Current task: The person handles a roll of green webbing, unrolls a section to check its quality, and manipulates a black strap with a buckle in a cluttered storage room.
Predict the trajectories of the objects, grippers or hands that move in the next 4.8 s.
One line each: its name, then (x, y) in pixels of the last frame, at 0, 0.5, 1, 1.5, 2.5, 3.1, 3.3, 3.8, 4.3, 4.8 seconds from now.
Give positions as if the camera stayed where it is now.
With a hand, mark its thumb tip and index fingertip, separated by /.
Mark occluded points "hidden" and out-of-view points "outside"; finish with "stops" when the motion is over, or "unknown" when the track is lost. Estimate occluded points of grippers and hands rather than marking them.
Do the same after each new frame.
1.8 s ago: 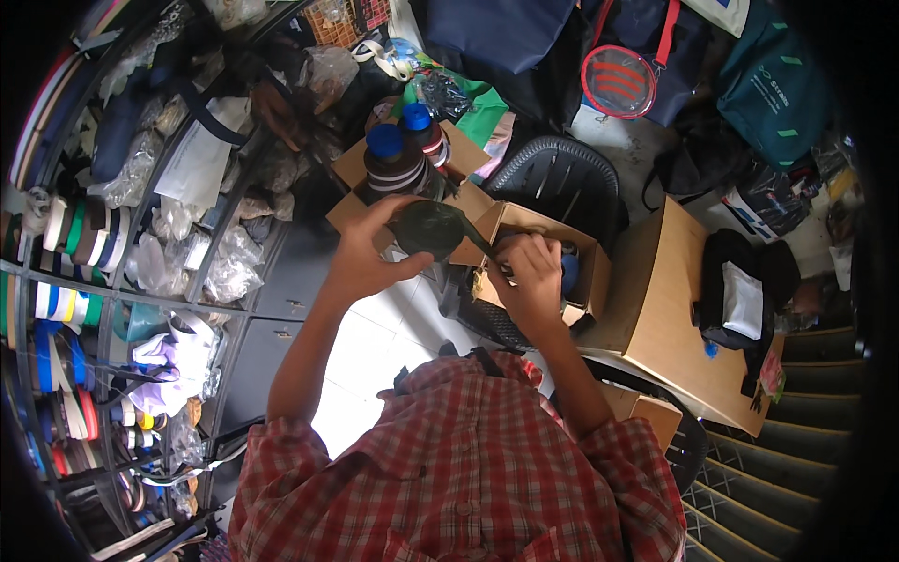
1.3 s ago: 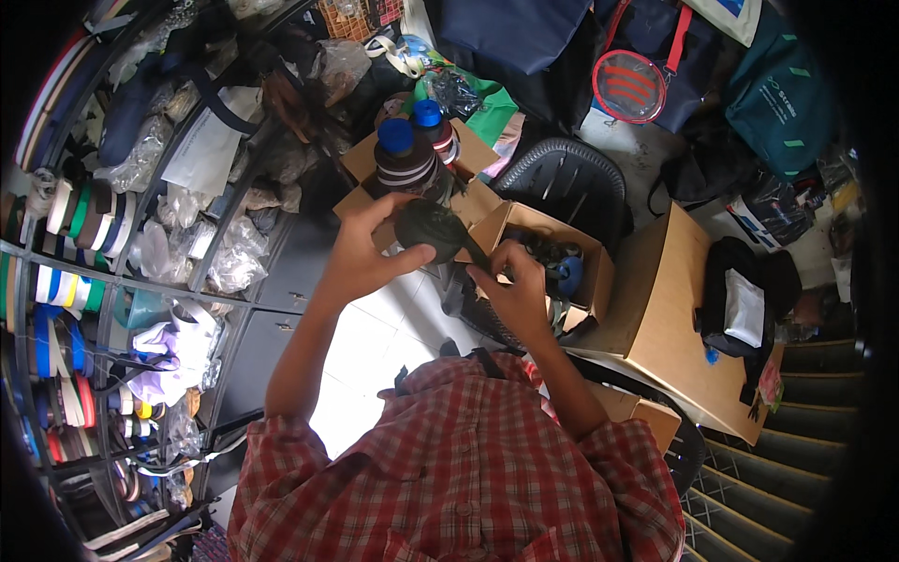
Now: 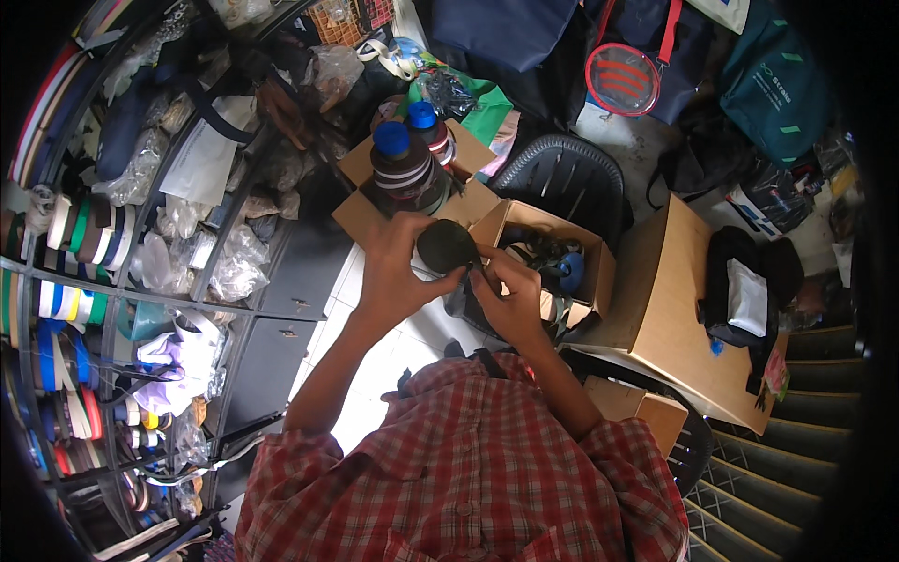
roll of dark green webbing: (445, 246) (479, 243) (449, 240) (383, 218) (316, 194) (390, 208) (383, 209) (388, 204) (444, 231) (470, 270)
left hand: (456, 273)/(435, 226) (467, 282)/(462, 223) (453, 277)/(442, 206) (395, 260)/(366, 185) (333, 226)/(292, 167) (397, 266)/(365, 162) (392, 270)/(360, 166) (403, 245)/(369, 172) (459, 255)/(431, 207) (481, 293)/(456, 252)
right hand: (476, 273)/(493, 284) (468, 273)/(504, 273) (495, 276)/(511, 271) (499, 298)/(524, 290) (523, 289)/(526, 276) (517, 280)/(466, 309) (533, 247)/(481, 270) (493, 294)/(512, 303) (483, 311)/(497, 312) (503, 329)/(513, 329)

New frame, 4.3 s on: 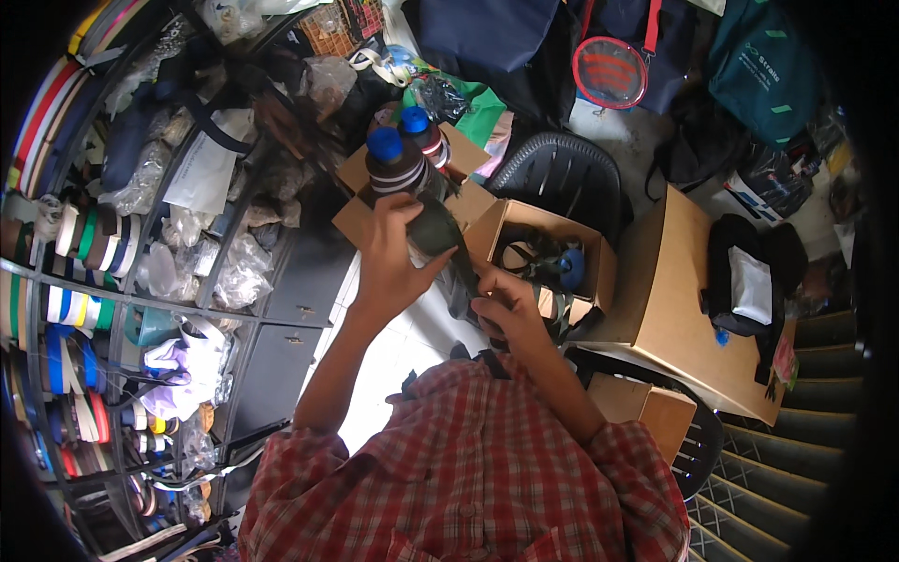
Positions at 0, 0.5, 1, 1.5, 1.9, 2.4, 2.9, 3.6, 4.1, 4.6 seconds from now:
roll of dark green webbing: (431, 226) (463, 265) (467, 261) (474, 264) (531, 266) (580, 263) (621, 255) (634, 238) (627, 216) (603, 223)
left hand: (448, 249)/(417, 203) (475, 288)/(449, 249) (466, 275)/(449, 246) (481, 283)/(467, 257) (519, 286)/(515, 231) (569, 274)/(592, 248) (613, 264)/(638, 239) (625, 245)/(633, 222) (621, 237)/(627, 196) (605, 237)/(607, 201)
right hand: (474, 303)/(488, 303) (496, 322)/(507, 321) (501, 307)/(511, 308) (496, 289)/(510, 293) (537, 277)/(552, 279) (588, 254)/(579, 266) (628, 245)/(619, 258) (650, 225)/(628, 237) (638, 216)/(614, 222) (623, 245)/(609, 249)

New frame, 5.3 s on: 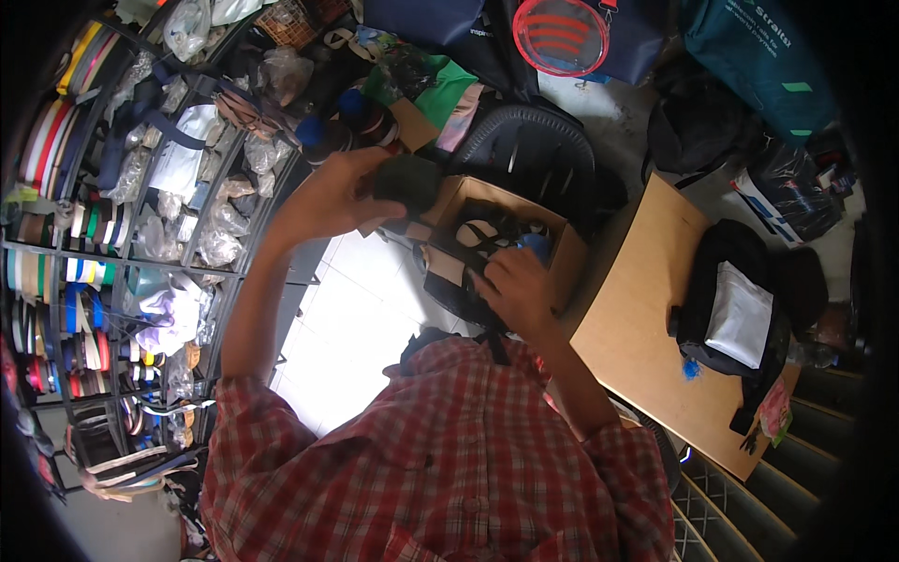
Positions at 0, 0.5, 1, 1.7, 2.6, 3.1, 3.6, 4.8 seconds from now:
roll of dark green webbing: (407, 184) (373, 202) (249, 305) (108, 387) (276, 348) (309, 354) (324, 353) (295, 336)
left hand: (398, 212)/(399, 174) (360, 237)/(362, 207) (237, 354)/(227, 317) (119, 384)/(113, 363) (263, 371)/(275, 345) (298, 372)/(303, 340) (328, 371)/(310, 333) (309, 359)/(284, 317)
right hand: (476, 278)/(486, 274) (464, 283)/(476, 281) (427, 302)/(432, 296) (296, 384)/(293, 395) (399, 313)/(424, 324) (359, 355)/(361, 328) (317, 359)/(332, 328) (286, 343)/(301, 315)

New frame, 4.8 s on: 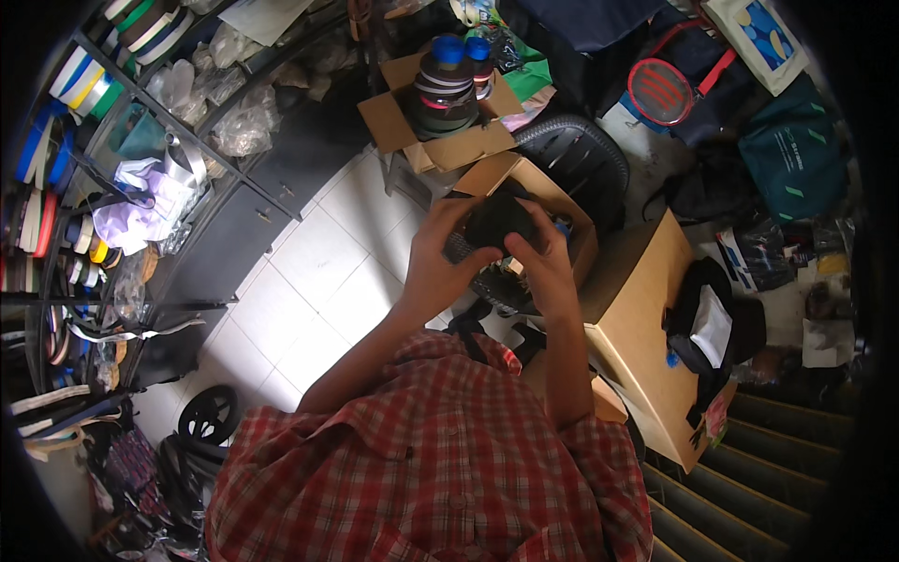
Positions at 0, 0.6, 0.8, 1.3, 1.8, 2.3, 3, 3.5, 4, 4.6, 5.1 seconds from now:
roll of dark green webbing: (499, 225) (586, 216) (583, 205) (653, 181) (677, 177) (684, 162) (671, 170) (666, 175) (638, 178) (576, 154) (440, 186)
left hand: (500, 258)/(484, 200) (561, 233)/(559, 199) (561, 213)/(563, 194) (632, 177)/(628, 170) (663, 178)/(661, 165) (675, 168)/(672, 153) (656, 176)/(654, 169) (655, 182)/(651, 178) (631, 176)/(624, 163) (576, 164)/(566, 143) (453, 222)/(428, 227)
right hand: (520, 225)/(504, 206) (623, 189)/(581, 196) (621, 186)/(583, 189) (677, 168)/(649, 167) (699, 168)/(674, 163) (691, 160)/(681, 154) (692, 157)/(671, 155) (676, 166)/(657, 164) (648, 162)/(625, 165) (585, 141)/(567, 133) (450, 178)/(424, 153)

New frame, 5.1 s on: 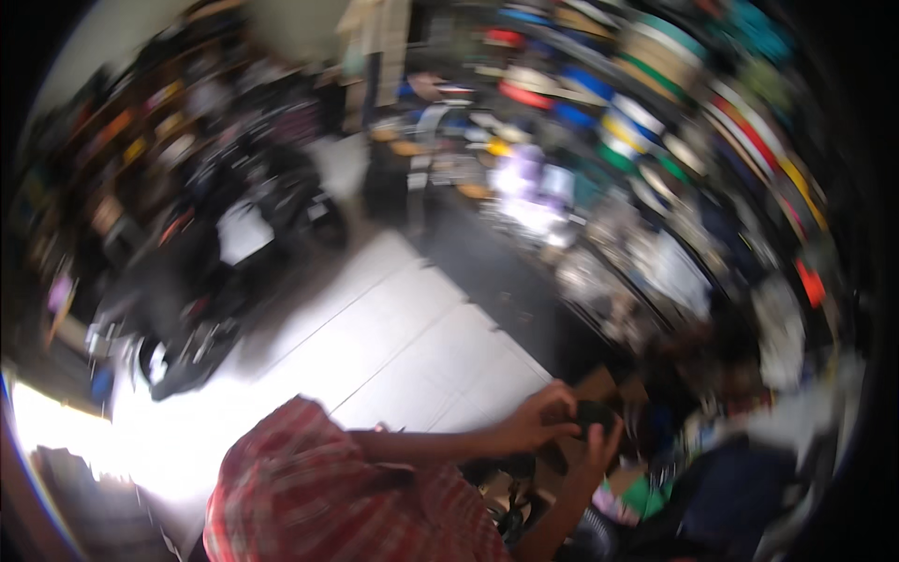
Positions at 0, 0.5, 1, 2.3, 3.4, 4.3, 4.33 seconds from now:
roll of dark green webbing: (593, 420) (414, 286) (455, 307) (586, 346) (588, 302) (623, 405) (623, 409)
left hand: (575, 430)/(572, 414) (387, 304)/(378, 301) (424, 338)/(424, 326) (572, 355)/(567, 343) (572, 307)/(570, 305) (607, 409)/(609, 389) (607, 413)/(609, 393)
right hand: (597, 427)/(605, 411) (444, 265)/(423, 270) (480, 283)/(459, 282) (579, 345)/(590, 336) (597, 294)/(597, 302) (631, 412)/(631, 411) (634, 416)/(634, 414)

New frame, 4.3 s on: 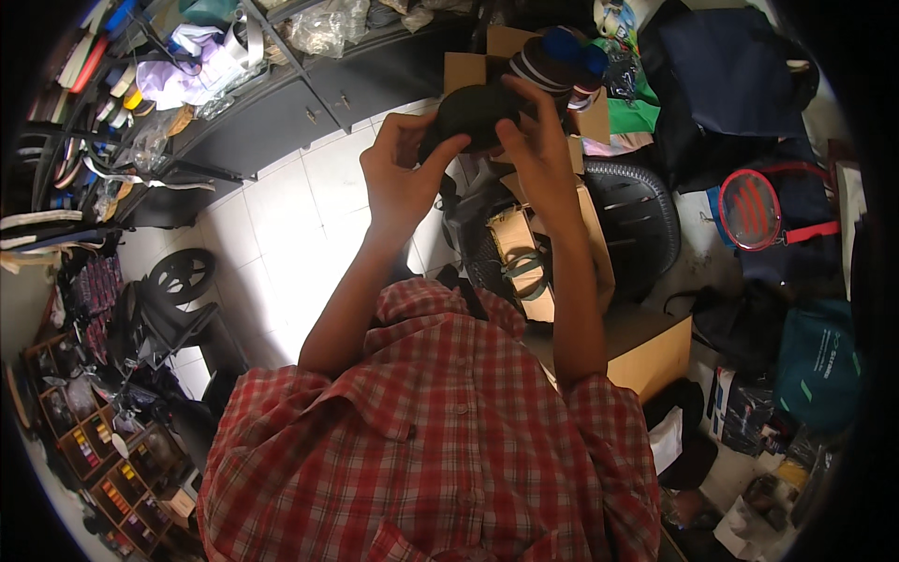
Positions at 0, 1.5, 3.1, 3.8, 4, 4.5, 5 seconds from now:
roll of dark green webbing: (478, 115) (616, 150) (413, 108) (374, 96) (388, 77) (412, 98) (445, 103)
left hand: (464, 142)/(436, 120) (556, 170)/(565, 149) (387, 143)/(430, 65) (356, 136)/(398, 53) (384, 126)/(401, 45) (382, 145)/(445, 64) (430, 134)/(459, 66)
right hand: (500, 114)/(501, 100) (637, 141)/(617, 133) (412, 106)/(438, 90) (370, 124)/(416, 85) (379, 117)/(423, 98) (394, 135)/(447, 87) (420, 111)/(475, 102)

